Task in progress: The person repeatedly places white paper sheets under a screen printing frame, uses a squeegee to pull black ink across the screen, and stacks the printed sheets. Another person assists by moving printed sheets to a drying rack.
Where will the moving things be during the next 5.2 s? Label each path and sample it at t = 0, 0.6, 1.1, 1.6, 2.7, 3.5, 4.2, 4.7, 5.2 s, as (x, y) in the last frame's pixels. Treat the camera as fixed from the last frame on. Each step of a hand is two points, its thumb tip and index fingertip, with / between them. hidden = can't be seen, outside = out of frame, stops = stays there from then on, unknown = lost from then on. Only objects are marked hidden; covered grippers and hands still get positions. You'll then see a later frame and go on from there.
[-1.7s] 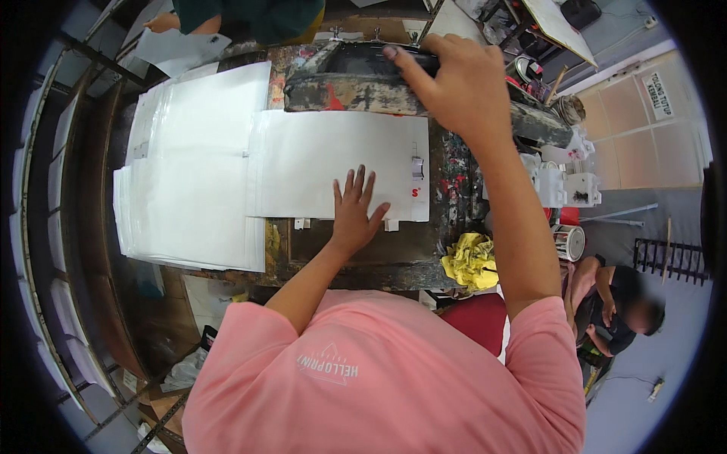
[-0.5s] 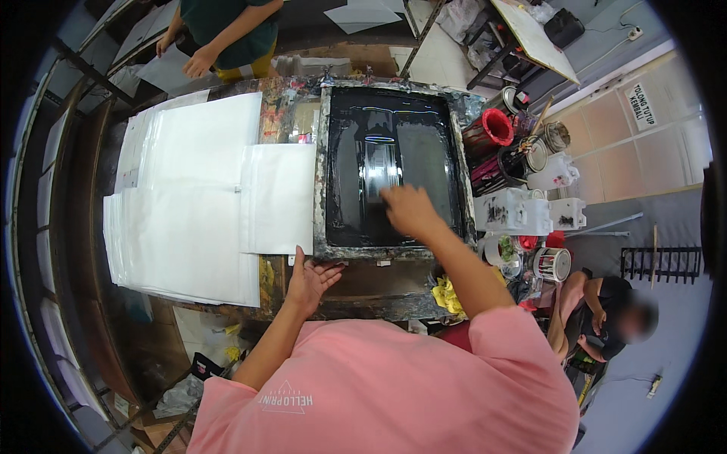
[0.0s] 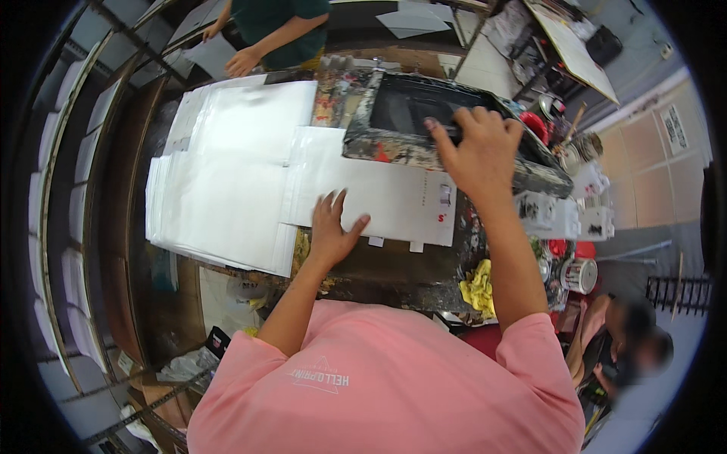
wooden screen printing frame: (445, 127) (441, 106) (456, 120) (457, 124) (461, 125) (448, 122) (432, 167) (431, 161) (449, 124)
black squeegee: (452, 127) (468, 92) (456, 102) (455, 107) (456, 113) (464, 105) (421, 231) (426, 159) (452, 143)
white sheet: (369, 191) (364, 173) (161, 85) stops
white sheet: hidden hidden (390, 191) (384, 197) (376, 192) (373, 185) (330, 181) stops
left hand: (362, 216)/(343, 188) (342, 192)/(317, 171) (406, 237)/(404, 210) (399, 225)/(399, 208) (414, 226)/(415, 209) (410, 227)/(407, 201) (338, 225)/(367, 241) (341, 224)/(364, 237) (351, 197)/(358, 176)
right hand: (430, 126)/(459, 124) (444, 83)/(469, 85) (429, 102)/(460, 99) (430, 106)/(462, 105) (431, 111)/(461, 112) (437, 99)/(466, 97) (423, 243)/(418, 222) (431, 170)/(424, 157) (427, 140)/(456, 134)

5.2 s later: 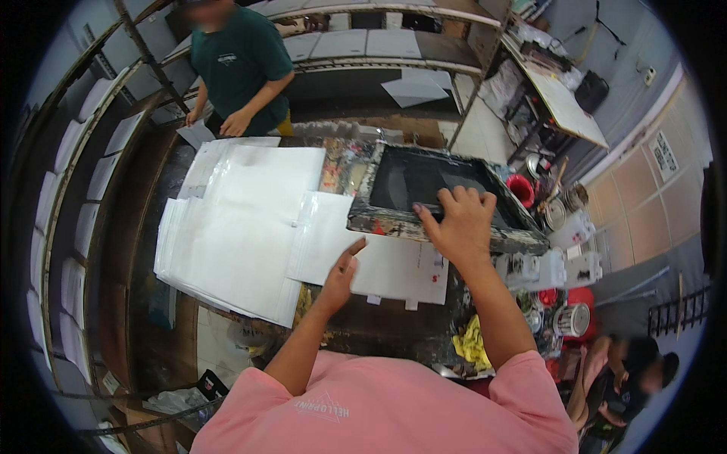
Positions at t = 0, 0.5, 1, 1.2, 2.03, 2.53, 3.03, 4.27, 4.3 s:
wooden screen printing frame: (437, 195) (428, 179) (440, 193) (448, 188) (444, 187) (430, 222) (427, 228) (428, 233) (428, 233)
black squeegee: (440, 211) (457, 168) (447, 180) (453, 182) (444, 168) (425, 253) (426, 172) (418, 232) (419, 224)
white sheet: (366, 252) (369, 251) (363, 241) (312, 252) (185, 149) stops
white sheet: hidden hidden hidden (405, 256) (376, 251) (334, 241) stops
left hand: (353, 258)/(360, 240) (361, 294)/(327, 273) (318, 253)/(295, 237) (263, 243)/(240, 228) (402, 300)/(405, 280) (325, 266)/(358, 268) (348, 293)/(366, 298) (345, 286)/(361, 300) (346, 285)/(362, 300)
right hand: (418, 209)/(443, 203) (440, 163)/(460, 162) (426, 177)/(451, 173) (433, 178)/(457, 173) (424, 166)/(450, 163) (430, 258)/(427, 237) (428, 179)/(424, 167) (420, 240)/(416, 228) (422, 229)/(418, 218)

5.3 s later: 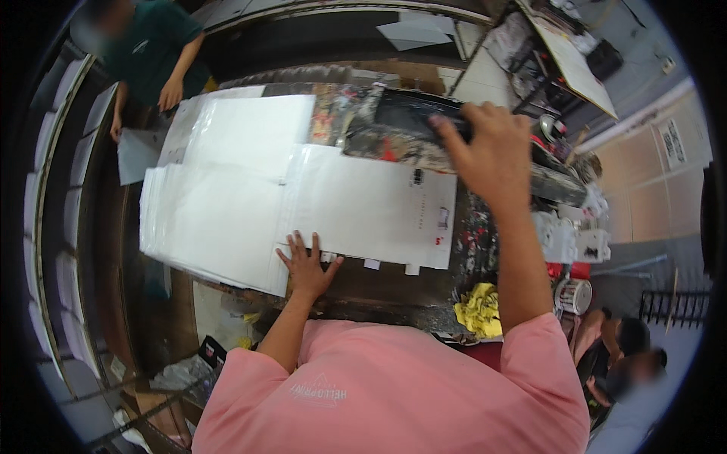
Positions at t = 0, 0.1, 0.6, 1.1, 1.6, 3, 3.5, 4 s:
wooden screen printing frame: (449, 138) (448, 127) (455, 145) (456, 141) (457, 145) (431, 181) (453, 143) (456, 144)
black squeegee: (460, 123) (467, 112) (453, 128) (456, 120) (452, 127) (418, 239) (455, 138) (454, 124)
white sheet: (369, 208) (369, 204) (359, 216) (301, 187) stops
white sheet: hidden hidden hidden (381, 209) (377, 210) (320, 199) (374, 211) (379, 209)
left hand: (341, 260)/(312, 232) (346, 264)/(313, 235) (298, 214)/(278, 197) (396, 257)/(397, 233) (401, 250)/(391, 218) (330, 243)/(357, 248) (342, 254)/(315, 225) (351, 241)/(319, 212)
right hand: (436, 122)/(466, 118) (443, 106)/(471, 105) (429, 124)/(463, 124) (431, 118)/(465, 116) (426, 128)/(462, 121) (412, 251)/(423, 233) (430, 135)/(463, 137) (430, 122)/(464, 121)

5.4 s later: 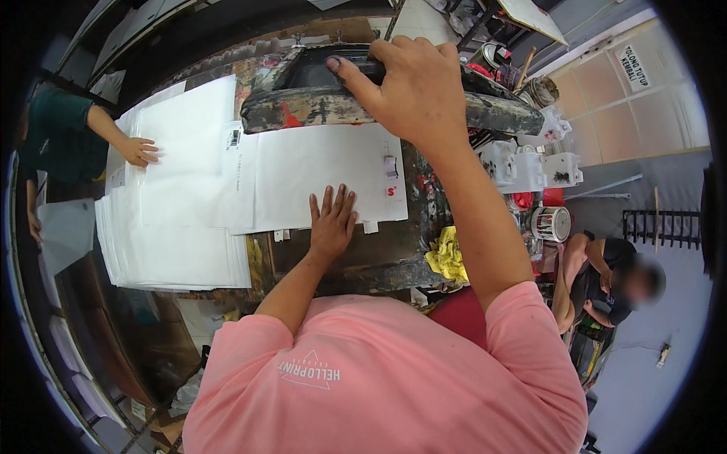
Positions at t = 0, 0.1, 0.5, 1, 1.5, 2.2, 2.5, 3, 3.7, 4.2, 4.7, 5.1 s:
wooden screen printing frame: (381, 89) (382, 92) (383, 98) (375, 92) (378, 100) (369, 134) (371, 135) (381, 108) (362, 76) (383, 91) (375, 80) (377, 128)
black squeegee: (367, 68) (369, 70) (368, 85) (373, 71) (373, 84) (362, 176) (358, 111) (365, 124) (375, 46) (366, 72) (366, 55) (362, 150)
white sheet: (324, 178) (326, 176) (317, 176) (316, 177) (310, 175) (267, 179) (267, 179) (267, 179) (306, 178) (212, 201) (113, 273) (113, 273)
white sheet: hidden hidden hidden hidden hidden hidden hidden hidden hidden (337, 184) (313, 174) (262, 178)
left hand: (354, 215)/(352, 193) (353, 212)/(351, 191) (350, 204)/(348, 184) (363, 219)/(359, 195) (360, 213)/(348, 184) (283, 219)/(315, 228) (282, 221)/(315, 228) (225, 198)/(283, 165) (299, 209)/(256, 192) (222, 221)/(193, 214) (356, 221)/(351, 197) (234, 214)/(286, 193)
right hand: (336, 73)/(380, 61) (337, 75)/(381, 65) (338, 92)/(378, 77) (340, 78)/(382, 65) (341, 93)/(380, 72) (367, 181)/(357, 164) (362, 123)/(355, 109) (338, 127)/(371, 110) (340, 47)/(376, 41) (333, 76)/(376, 69) (335, 60)/(378, 50) (355, 168)/(366, 141)

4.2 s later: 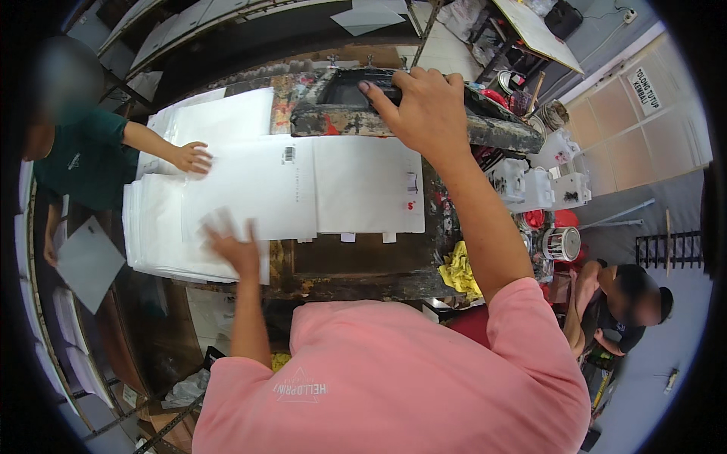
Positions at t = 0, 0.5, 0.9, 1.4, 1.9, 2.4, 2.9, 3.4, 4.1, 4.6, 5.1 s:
wooden screen printing frame: (407, 108) (400, 99) (401, 144) (394, 156) (396, 151) (400, 104) (395, 95) (412, 104) (415, 94) (411, 101) (405, 96)
black squeegee: (393, 92) (393, 77) (386, 163) (384, 191) (393, 189) (395, 97) (404, 70) (394, 84) (397, 71) (392, 78) (397, 71)
white sheet: (250, 191) (154, 226) (154, 226) (154, 226) (154, 226) (154, 226) (154, 226) (154, 226) (154, 226) hidden hidden
white sheet: (363, 185) (340, 185) (293, 184) (293, 184) (293, 184) (341, 187) (340, 182) (250, 199) (124, 330) stops
white sheet: hidden hidden hidden hidden hidden hidden hidden (365, 181) (345, 181) stops
left hand: (251, 220)/(224, 209) (376, 234)/(374, 211) (266, 207)/(314, 198) (307, 224)/(334, 239) (300, 224)/(330, 233) (326, 222)/(297, 201) (334, 209)/(300, 188) (275, 216)/(258, 196) (374, 214)/(367, 195) (371, 224)/(367, 203) (377, 232)/(374, 209)
right hand: (366, 92)/(402, 90) (368, 79)/(403, 74) (379, 178)/(390, 155) (387, 197)/(379, 182) (396, 203)/(390, 189) (370, 99)/(404, 91) (376, 71)/(404, 65) (371, 87)/(404, 79) (371, 68)/(398, 57) (370, 79)/(400, 69) (373, 71)/(390, 54)

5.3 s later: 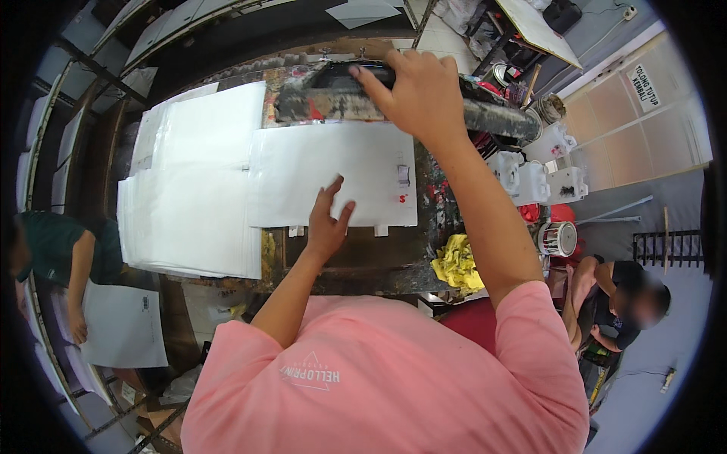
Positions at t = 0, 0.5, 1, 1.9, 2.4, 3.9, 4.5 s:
wooden screen printing frame: (400, 96) (387, 147) (389, 147) (379, 80) (388, 89) (393, 91) (395, 104)
black squeegee: (382, 75) (382, 214) (378, 123) (397, 59) (390, 63) (389, 67) (389, 92)
white sheet: (333, 175) (287, 179) (287, 179) (329, 178) (325, 176) (144, 368) (144, 368)
left hand: (353, 205)/(341, 177) (301, 214)/(330, 228) (302, 218)/(328, 231) (318, 236)/(281, 214) (316, 216)/(276, 203) (372, 221)/(370, 200) (357, 204)/(358, 187)
right hand: (360, 77)/(393, 64) (385, 225)/(375, 206) (382, 133)/(374, 123) (368, 55)/(401, 51) (362, 60)/(393, 57) (361, 66)/(397, 64) (362, 91)/(394, 83)

